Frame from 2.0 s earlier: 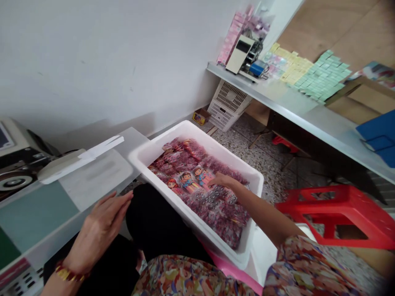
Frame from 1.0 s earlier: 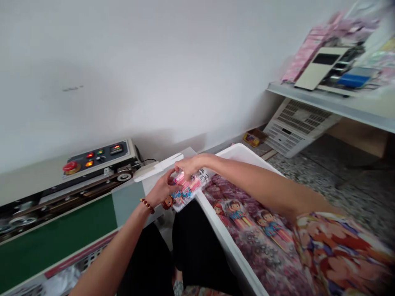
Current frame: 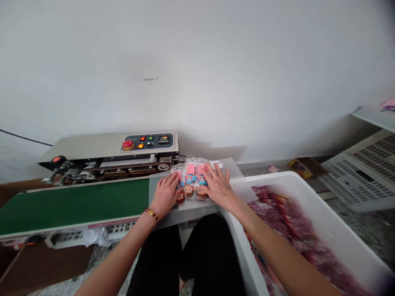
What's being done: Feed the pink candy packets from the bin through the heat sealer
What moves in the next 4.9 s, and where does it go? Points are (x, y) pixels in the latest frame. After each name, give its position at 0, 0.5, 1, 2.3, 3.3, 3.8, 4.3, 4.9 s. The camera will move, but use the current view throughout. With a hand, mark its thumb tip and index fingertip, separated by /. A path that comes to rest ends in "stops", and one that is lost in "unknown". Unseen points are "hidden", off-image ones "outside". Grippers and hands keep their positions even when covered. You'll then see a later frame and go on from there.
pink candy packet: (179, 185) (166, 187) (112, 192) hidden hidden hidden hidden hidden
pink candy packet: hidden hidden (173, 186) (41, 199) hidden hidden hidden hidden
pink candy packet: hidden hidden hidden (176, 189) (106, 194) (106, 194) hidden hidden
pink candy packet: hidden hidden hidden hidden hidden (177, 184) (143, 190) (74, 198)
left hand: (181, 187)/(180, 176) (167, 188)/(169, 177) (177, 188)/(183, 178) (173, 189)/(178, 179) (185, 188)/(185, 176) (179, 188)/(181, 177) (144, 190)/(148, 181) (181, 189)/(186, 181)
right hand: (201, 184)/(201, 170) (183, 184)/(182, 176) (188, 181)/(185, 174) (180, 171)/(178, 172) (197, 177)/(187, 172) (190, 182)/(187, 174) (188, 178)/(186, 171) (195, 183)/(191, 175)

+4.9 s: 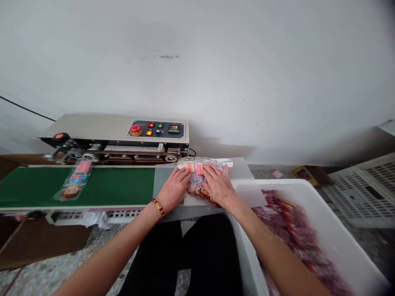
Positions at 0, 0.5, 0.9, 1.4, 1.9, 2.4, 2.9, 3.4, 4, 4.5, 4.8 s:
pink candy packet: (189, 178) (183, 179) (143, 176) (82, 178) (82, 178) hidden hidden hidden hidden hidden hidden
pink candy packet: hidden hidden hidden (189, 180) (170, 180) (111, 180) (111, 180) hidden hidden hidden hidden
pink candy packet: hidden hidden hidden hidden hidden (201, 181) (165, 179) (105, 180) (105, 180) hidden hidden
pink candy packet: hidden hidden hidden hidden hidden hidden hidden hidden (182, 179) (159, 178) (124, 180)
left hand: (187, 183)/(193, 175) (183, 182)/(187, 171) (153, 178)/(157, 171) (185, 182)/(192, 172) (168, 183)/(174, 171) (199, 180)/(206, 172) (161, 179)/(166, 172) (185, 182)/(193, 175) (182, 183)/(188, 173) (160, 180)/(165, 171) (180, 183)/(187, 173)
right hand: (203, 179)/(199, 170) (202, 179)/(199, 171) (202, 178)/(199, 170) (206, 180)/(204, 173) (203, 181)/(200, 173) (206, 180)/(203, 170) (192, 180)/(190, 174) (197, 173)/(193, 169) (207, 180)/(200, 173) (188, 179)/(187, 175) (195, 176)/(190, 172)

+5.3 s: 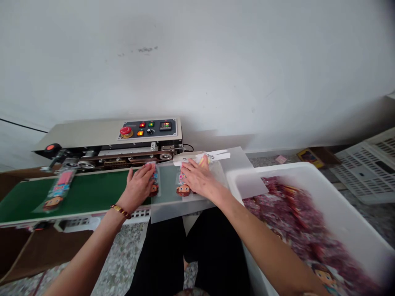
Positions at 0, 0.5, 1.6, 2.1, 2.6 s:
pink candy packet: (153, 178) (92, 185) hidden hidden hidden
pink candy packet: (184, 179) (178, 179) (69, 187) (69, 187) hidden
pink candy packet: hidden (194, 178) (171, 178) (119, 182) (119, 182)
pink candy packet: hidden hidden hidden (185, 176) (166, 176)
left hand: (153, 177)/(157, 169) (178, 182)/(184, 170) (169, 181)/(175, 171) (183, 181)/(191, 170) (164, 182)/(170, 171)
right hand: (182, 177)/(180, 175) (202, 178)/(198, 168) (197, 177)/(193, 168) (202, 178)/(194, 170) (195, 181)/(190, 175)

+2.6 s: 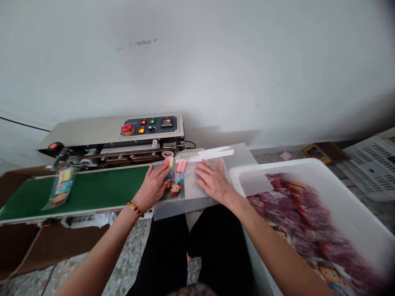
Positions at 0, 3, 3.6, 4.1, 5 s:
stack of pink candy packets: hidden hidden (231, 198) (201, 178) (201, 186)
left hand: (166, 179)/(172, 168) (210, 230)/(218, 214) (227, 200)/(225, 170) (196, 176)/(189, 169) (190, 183)/(192, 171)

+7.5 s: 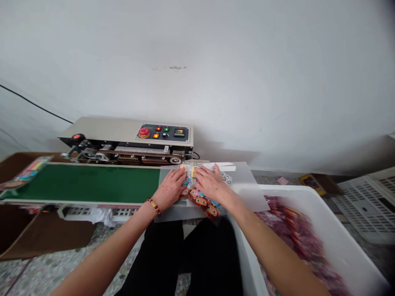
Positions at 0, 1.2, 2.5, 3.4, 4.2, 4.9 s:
pink candy packet: (183, 181) (74, 177) hidden hidden hidden hidden
pink candy packet: hidden (188, 184) (66, 175) hidden hidden hidden
pink candy packet: hidden hidden (184, 182) (118, 178) (118, 178) hidden
pink candy packet: hidden hidden hidden (183, 182) (108, 177) (108, 177)
pink candy packet: hidden hidden hidden hidden (195, 187) (183, 182)
left hand: (183, 184)/(188, 175) (184, 181)/(189, 173) (180, 183)/(187, 173) (184, 184)/(190, 175) (190, 185)/(196, 179) (180, 185)/(186, 174)
right hand: (194, 181)/(192, 176) (198, 183)/(195, 178) (199, 183)/(198, 178) (200, 180)/(198, 177) (202, 185)/(196, 178) (208, 183)/(205, 177)

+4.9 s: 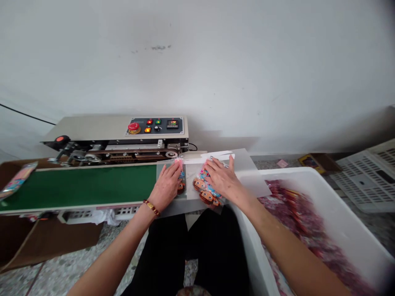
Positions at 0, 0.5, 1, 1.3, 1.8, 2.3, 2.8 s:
pink candy packet: (180, 176) (184, 178) (180, 176) (156, 178) (93, 181) (93, 181) hidden
pink candy packet: hidden hidden hidden hidden (186, 176) (147, 175) (88, 180)
left hand: (179, 179)/(184, 167) (179, 185)/(188, 168) (177, 181)/(184, 167) (154, 180)/(160, 170) (187, 179)/(193, 168) (155, 175)/(158, 167) (210, 190)/(214, 177)
right hand: (207, 174)/(203, 169) (193, 163)/(187, 165) (205, 167)/(200, 167) (194, 174)/(190, 172) (210, 171)/(202, 169) (199, 174)/(194, 175) (230, 175)/(222, 170)

